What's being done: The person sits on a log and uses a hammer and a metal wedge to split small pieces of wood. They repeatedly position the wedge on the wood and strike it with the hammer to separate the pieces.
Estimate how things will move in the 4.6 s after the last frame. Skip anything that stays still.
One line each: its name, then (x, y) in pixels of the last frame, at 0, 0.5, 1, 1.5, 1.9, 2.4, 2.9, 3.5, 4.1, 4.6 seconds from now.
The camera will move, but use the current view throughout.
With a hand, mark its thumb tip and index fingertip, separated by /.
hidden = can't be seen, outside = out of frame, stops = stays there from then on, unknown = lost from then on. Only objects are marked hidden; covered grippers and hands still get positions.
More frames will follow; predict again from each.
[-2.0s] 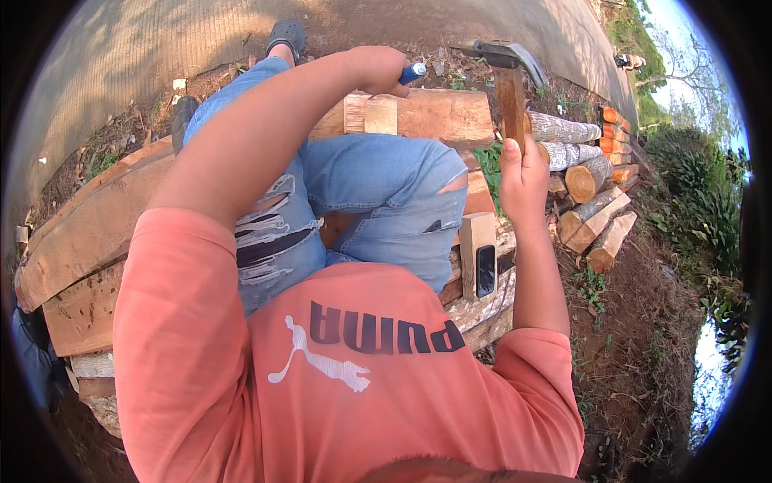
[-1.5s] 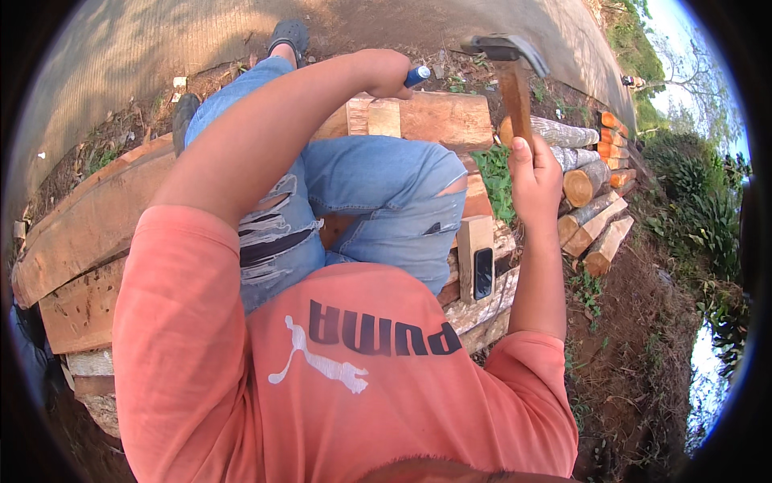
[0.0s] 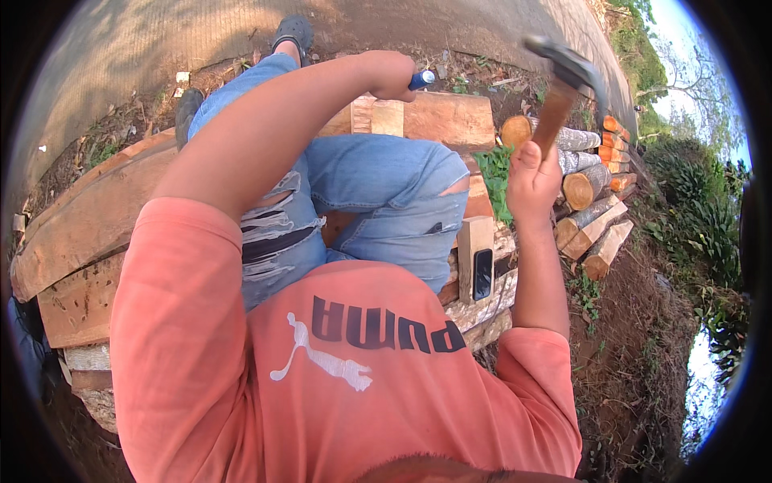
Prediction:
claw hammer with wooden handle: (555, 106) (495, 116) (549, 103) (467, 114) (412, 129) (416, 134) (415, 134) (424, 146) (411, 131) (411, 134)
blue-handled metal chisel: (417, 81) (414, 81) (414, 83) (409, 84) (410, 85) (450, 97) (430, 105) (422, 130) (382, 14) (396, 61)
left hand: (409, 102)/(398, 95) (405, 100)/(395, 94) (404, 99)/(393, 94) (401, 102)/(393, 96) (404, 101)/(389, 88) (435, 98)/(421, 90) (419, 108)/(409, 104) (410, 122)/(401, 117) (390, 31)/(379, 31) (395, 76)/(391, 73)
right hand: (516, 143)/(514, 149) (482, 155)/(484, 163) (504, 145)/(506, 150) (474, 151)/(477, 166) (430, 153)/(444, 166) (432, 155)/(445, 166) (429, 155)/(442, 167) stops

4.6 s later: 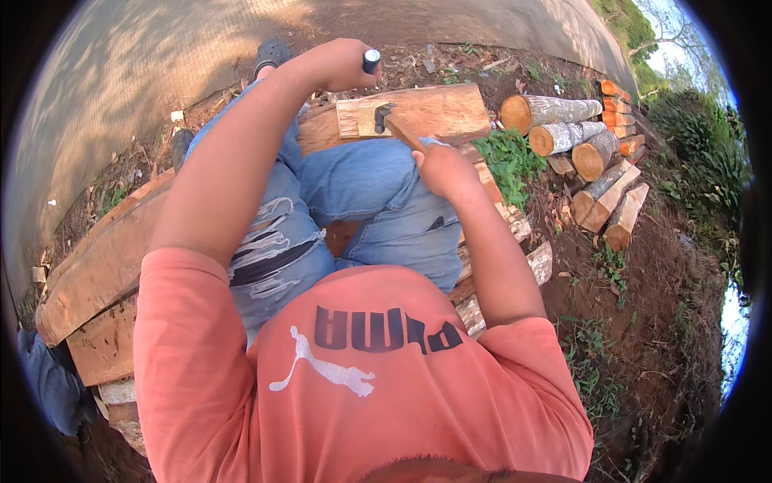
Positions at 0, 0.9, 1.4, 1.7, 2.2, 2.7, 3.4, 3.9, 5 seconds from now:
blue-handled metal chisel: (370, 64) (383, 78) stops
left hand: (371, 79)/(368, 76) (384, 89)/(374, 85) stops

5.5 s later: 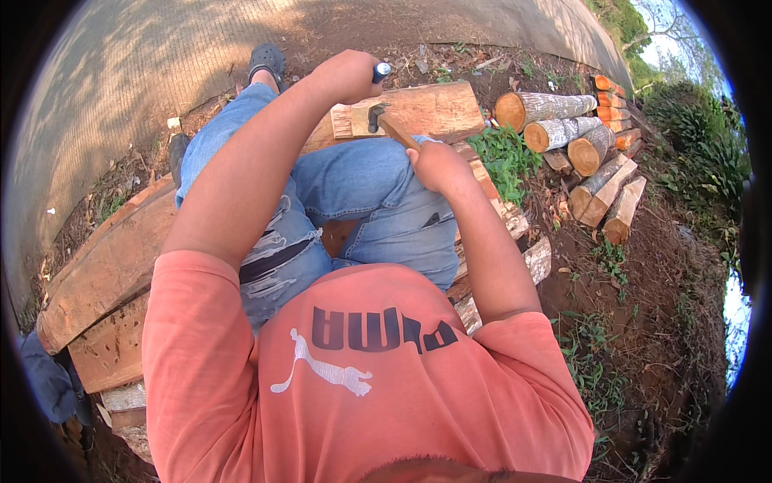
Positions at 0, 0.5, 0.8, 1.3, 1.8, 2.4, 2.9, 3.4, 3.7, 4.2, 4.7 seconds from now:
claw hammer with wooden handle: (393, 129) (393, 129) (393, 129) (393, 130) (393, 129) (394, 129) (483, 78) (456, 101) (469, 100) stops
blue-handled metal chisel: (378, 75) (378, 75) (378, 75) (378, 74) (377, 74) (379, 76) (391, 80) (390, 86) stops
right hand: (411, 151)/(425, 157) (411, 152)/(425, 158) (412, 152)/(425, 158) (412, 151)/(425, 156) (411, 151)/(425, 158) (412, 151)/(422, 153) (478, 125)/(481, 136) (465, 144)/(473, 153) (469, 145)/(474, 153) (468, 145)/(473, 149) (466, 148)/(469, 149)

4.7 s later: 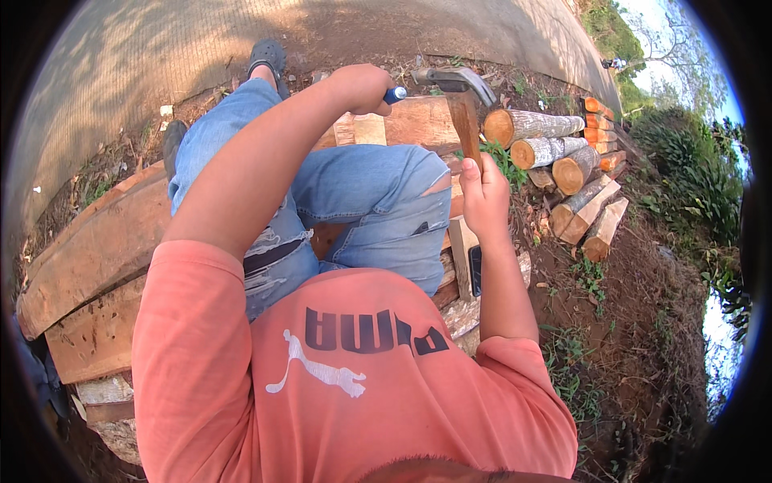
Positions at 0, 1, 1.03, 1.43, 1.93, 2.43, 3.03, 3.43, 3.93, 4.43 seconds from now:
claw hammer with wooden handle: (463, 117) (479, 129) (474, 133) (571, 158) (457, 127) (538, 155) (437, 125) (448, 121) (433, 120) (462, 132)
left hand: (382, 110)/(376, 103) (381, 112)/(375, 106) (381, 112)/(376, 106) (379, 113)/(375, 106) (379, 114)/(373, 108) (381, 117)/(375, 107) (377, 124)/(365, 110) (372, 123)/(361, 109) (367, 118)/(361, 109) (369, 125)/(364, 110)
right hand: (461, 160)/(463, 161) (458, 163)/(460, 171) (457, 163)/(460, 172) (512, 156)/(496, 152) (455, 165)/(464, 167) (472, 154)/(476, 154) (454, 161)/(463, 163) (459, 159)/(469, 163) (455, 160)/(464, 165) (453, 170)/(459, 172)

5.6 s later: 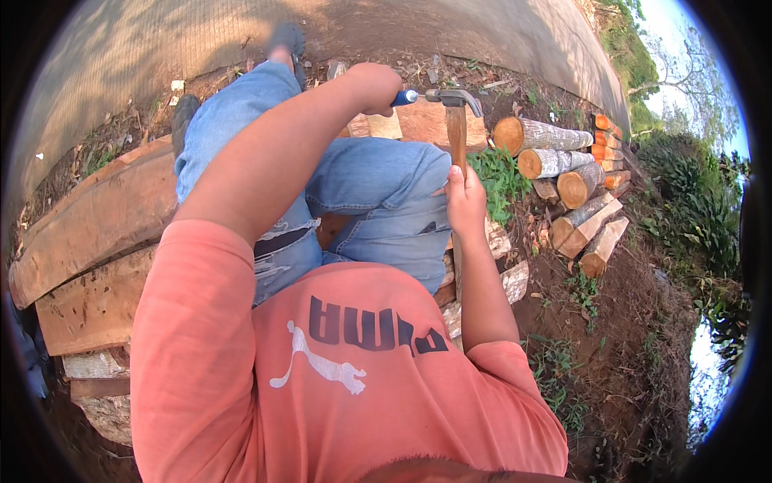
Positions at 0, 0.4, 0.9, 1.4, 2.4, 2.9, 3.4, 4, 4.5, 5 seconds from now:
claw hammer with wooden handle: (456, 129) (431, 129) (442, 128) (427, 121) (409, 126) (410, 127) (409, 128) (413, 129) (410, 128) (422, 126)
blue-handled metal chisel: (399, 98) (401, 97) (418, 83) (401, 90) (393, 76) (375, 90) (361, 94) (363, 54) (424, 60) (380, 80)
small notched wood block: (382, 126) (386, 123) (410, 100) (381, 123) stops
left hand: (383, 114)/(380, 103) (387, 105)/(385, 99) (414, 89)/(411, 85) (394, 109)/(386, 96) (385, 92)/(381, 86) (360, 97)/(357, 92) (352, 104)/(342, 97) (350, 67)/(343, 65) (429, 85)/(399, 71) (389, 105)/(352, 101)
right hand: (453, 164)/(448, 177) (439, 163)/(438, 180) (446, 162)/(440, 179) (442, 150)/(445, 164) (425, 147)/(434, 160) (425, 151)/(436, 163) (425, 152)/(435, 165) (426, 154)/(436, 164) (426, 150)/(436, 162) (436, 151)/(441, 162)

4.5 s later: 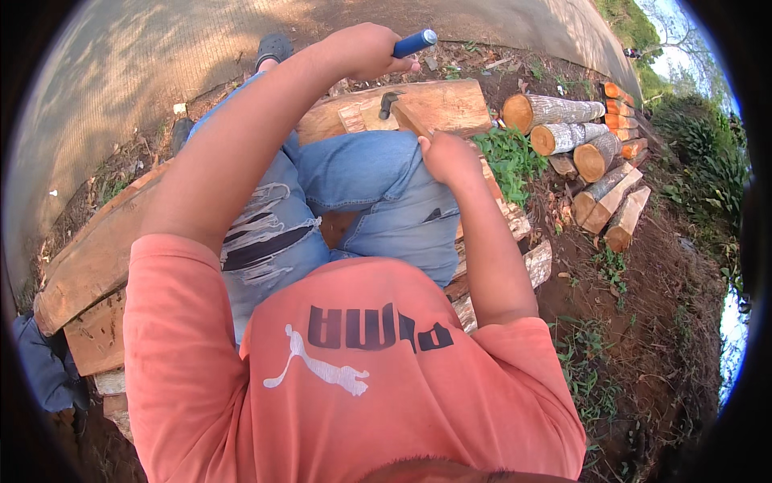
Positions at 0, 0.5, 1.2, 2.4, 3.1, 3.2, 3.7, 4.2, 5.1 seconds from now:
blue-handled metal chisel: (404, 47) (367, 74) (368, 75) (359, 64) (368, 64) (370, 62) (375, 72) stops
left hand: (413, 71)/(383, 63) (379, 98)/(344, 99) (384, 91)/(362, 90) (373, 82)/(363, 74) (381, 83)/(373, 77) (384, 83)/(376, 78) (386, 92)/(370, 88) (387, 91)/(368, 89) (390, 88)/(361, 88)

